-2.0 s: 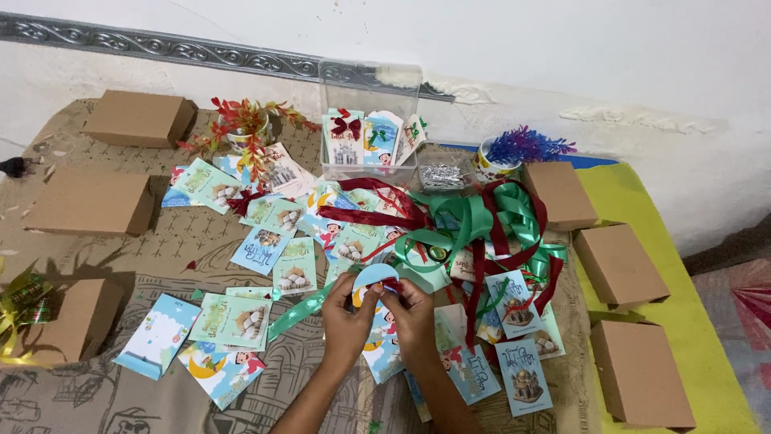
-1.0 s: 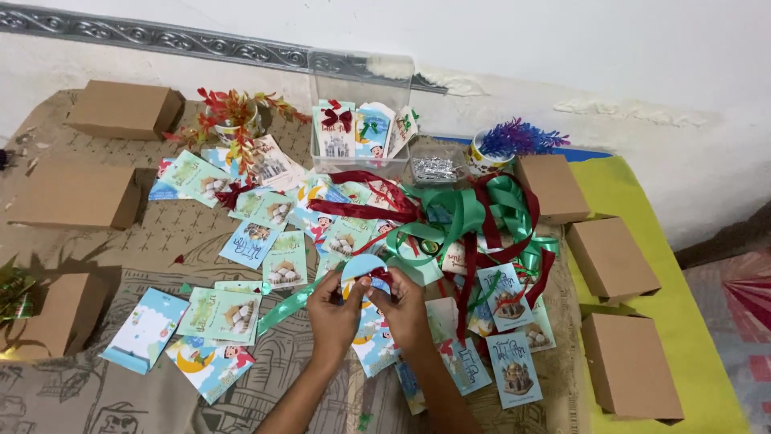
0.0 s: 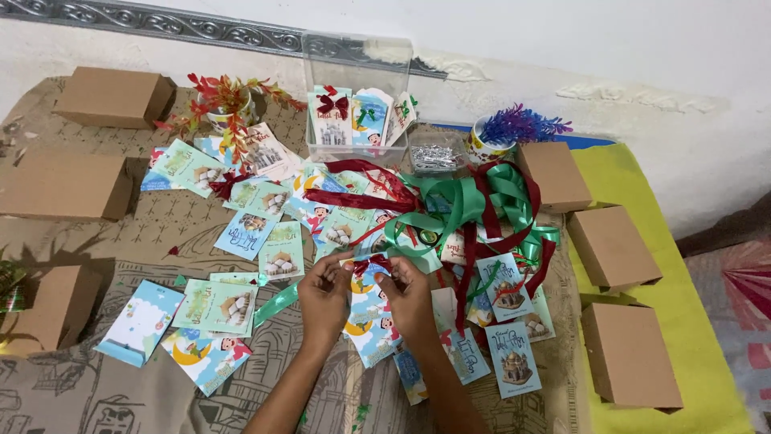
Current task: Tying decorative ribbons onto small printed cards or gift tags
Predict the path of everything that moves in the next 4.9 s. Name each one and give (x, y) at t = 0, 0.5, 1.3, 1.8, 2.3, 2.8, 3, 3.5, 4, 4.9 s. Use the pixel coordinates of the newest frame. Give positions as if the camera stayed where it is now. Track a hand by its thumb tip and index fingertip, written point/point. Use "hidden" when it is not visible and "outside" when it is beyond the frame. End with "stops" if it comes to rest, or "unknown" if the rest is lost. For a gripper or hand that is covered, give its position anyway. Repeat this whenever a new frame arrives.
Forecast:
blue envelope with crescent moon and red bow: (370, 310) (368, 311) (387, 194) (340, 121) (334, 122) stops
dark red ribbon bow: (228, 184) (228, 184) (228, 184) (228, 184) (228, 184) (228, 184) (228, 184) (228, 184) (225, 188) (308, 223)
dark red ribbon strip: (353, 200) (353, 200) (353, 200) (353, 200) (353, 200) (353, 200) (339, 207) (342, 261) (332, 244) (316, 215)
left hand: (350, 265)/(353, 255) (340, 258)/(339, 252) (348, 269)/(355, 259) (349, 270)/(358, 263) (349, 269)/(358, 265) (348, 271)/(355, 263) (350, 272)/(343, 247) (338, 269)/(342, 249) (348, 271)/(349, 282) (324, 267)/(311, 236)
right hand: (379, 275)/(378, 270) (378, 276)/(379, 282) (402, 196)/(407, 182) (375, 122)/(375, 133) (371, 124)/(364, 122) (384, 202)/(376, 198) (374, 193)/(367, 189) (374, 228)/(354, 215) (255, 194)/(230, 177) (355, 202)/(346, 198)

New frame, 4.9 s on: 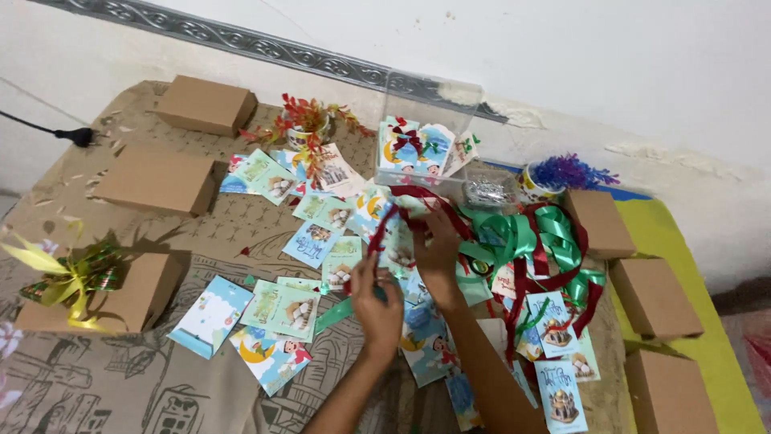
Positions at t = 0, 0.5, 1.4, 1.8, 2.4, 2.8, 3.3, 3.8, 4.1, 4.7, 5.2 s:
dark red ribbon bow: (376, 240) (426, 266) stops
dark red ribbon strip: (381, 233) (370, 227) (353, 239) (353, 239) (353, 239) (353, 239) (365, 236) stops
mint green printed envelope: (341, 263) (341, 263) (341, 263) (341, 263) (341, 263) (341, 263) (341, 263) (341, 263) (343, 261) (432, 278) (436, 296)
blue envelope with crescent moon: (428, 346) (428, 346) (428, 346) (428, 346) (441, 321) (458, 323) (465, 338) stops
left hand: (386, 282)/(379, 252) (374, 279)/(353, 237) (407, 300)/(414, 302) (401, 286)/(411, 285) (413, 284)/(413, 283) (422, 287)/(423, 281) (368, 279)/(360, 267) (362, 281)/(347, 256) (357, 275)/(356, 265) (452, 307)/(459, 304) (416, 278)/(413, 269)
right hand: (419, 224)/(412, 220) (446, 269)/(445, 250) (434, 283)/(428, 273) (421, 318)/(419, 300) (433, 289)/(439, 282) (428, 288)/(425, 285) (427, 291)/(429, 301) (430, 289)/(427, 289) (430, 287)/(426, 289) (448, 279)/(442, 287) (442, 281)/(433, 275)

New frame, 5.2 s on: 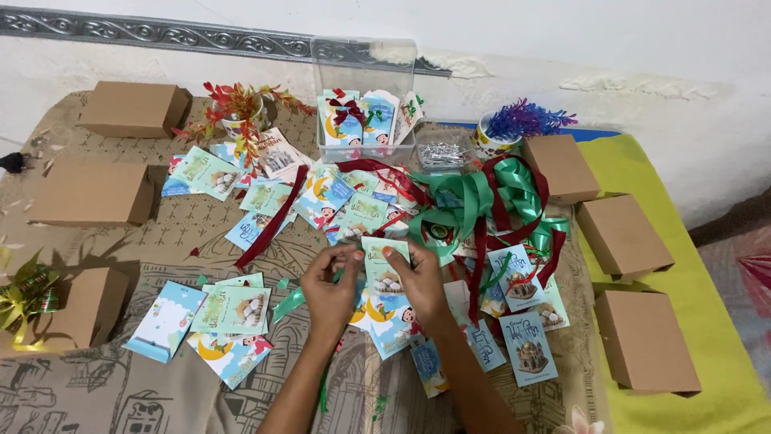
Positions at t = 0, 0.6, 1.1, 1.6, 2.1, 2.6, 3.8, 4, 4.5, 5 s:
mint green printed envelope: (387, 268) (380, 278) (384, 279) (382, 280) (376, 282) (375, 286) (371, 296) (385, 309) (385, 330) (385, 330)
left hand: (360, 253)/(356, 244) (366, 256)/(360, 243) (369, 260)/(364, 250) (372, 260)/(367, 247) (368, 258)/(369, 248) (366, 258)/(371, 255) (362, 261)/(366, 267) (386, 275)/(390, 279) (368, 261)/(367, 267) (351, 256)/(351, 256)
right hand: (386, 253)/(378, 247) (387, 247)/(381, 241) (389, 252)/(387, 240) (388, 253)/(386, 244) (388, 252)/(381, 244) (393, 253)/(384, 253) (421, 213)/(415, 216) (453, 158)/(456, 175) (439, 148)/(433, 148) (437, 127)/(438, 128)

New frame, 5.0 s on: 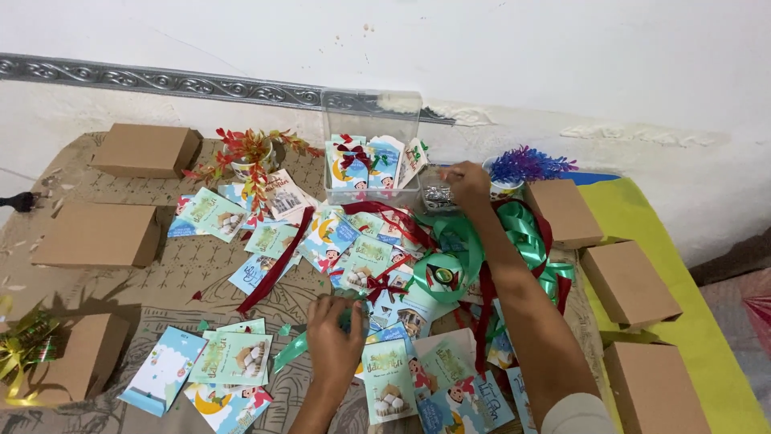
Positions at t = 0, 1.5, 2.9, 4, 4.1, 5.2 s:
dark red ribbon bow: (382, 285) (390, 290) (395, 311) (401, 318) (401, 319) (399, 327)
left hand: (357, 304)/(356, 303) (377, 297)/(374, 290) (395, 323)/(386, 332) (397, 322)/(390, 313) (397, 321)/(391, 315) (389, 327)/(378, 316)
right hand: (441, 171)/(443, 171) (417, 308)/(415, 302) (401, 316)/(406, 314) (394, 320)/(398, 314) (393, 320)/(398, 315) (400, 330)/(391, 312)

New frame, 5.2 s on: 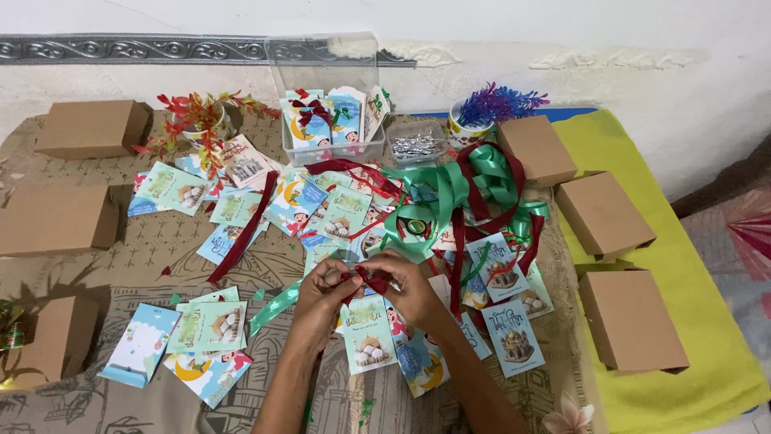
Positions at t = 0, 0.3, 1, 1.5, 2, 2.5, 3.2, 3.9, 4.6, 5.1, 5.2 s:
left hand: (360, 280)/(349, 270) (364, 278)/(351, 271) (361, 273)/(357, 268) (370, 277)/(363, 266) (364, 274)/(362, 267) (357, 271)/(356, 266) (354, 270)/(351, 264) (366, 273)/(363, 268) (366, 276)/(367, 270) (367, 273)/(367, 267) (372, 275)/(359, 255)
right hand: (368, 280)/(357, 263) (368, 277)/(360, 263) (375, 274)/(364, 270) (375, 277)/(368, 270) (376, 274)/(364, 266) (374, 271)/(368, 270) (376, 266)/(367, 269) (373, 267)/(366, 265) (372, 272)/(368, 273) (371, 269)/(367, 273) (378, 266)/(373, 266)

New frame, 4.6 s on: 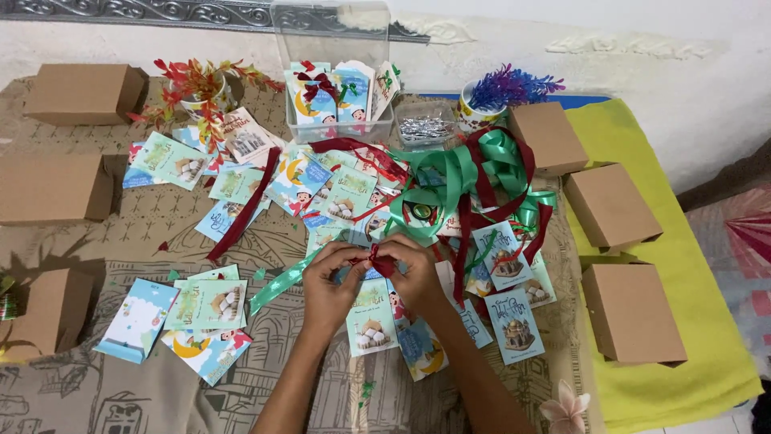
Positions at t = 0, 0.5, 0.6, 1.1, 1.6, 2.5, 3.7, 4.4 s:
dark red ribbon bow: (376, 259) (374, 259) (375, 256) (404, 235) (402, 235) (386, 242) (361, 277) (364, 272)
mint green printed envelope: (371, 317) (371, 317) (371, 317) (362, 322) (364, 282) (367, 276) (355, 255) (357, 248)
left hand: (370, 260)/(371, 254) (371, 257)/(371, 251) (376, 260)/(363, 239) (372, 301)/(365, 267) (355, 257)/(355, 251) (347, 255)/(334, 232) (342, 256)/(329, 236) (355, 259)/(344, 239)
right hand: (376, 256)/(372, 257) (375, 253)/(370, 257) (381, 250)/(377, 251) (401, 239)/(399, 238) (401, 239)/(398, 239) (384, 247)/(382, 248) (373, 267)/(358, 264) (370, 265)/(358, 260)

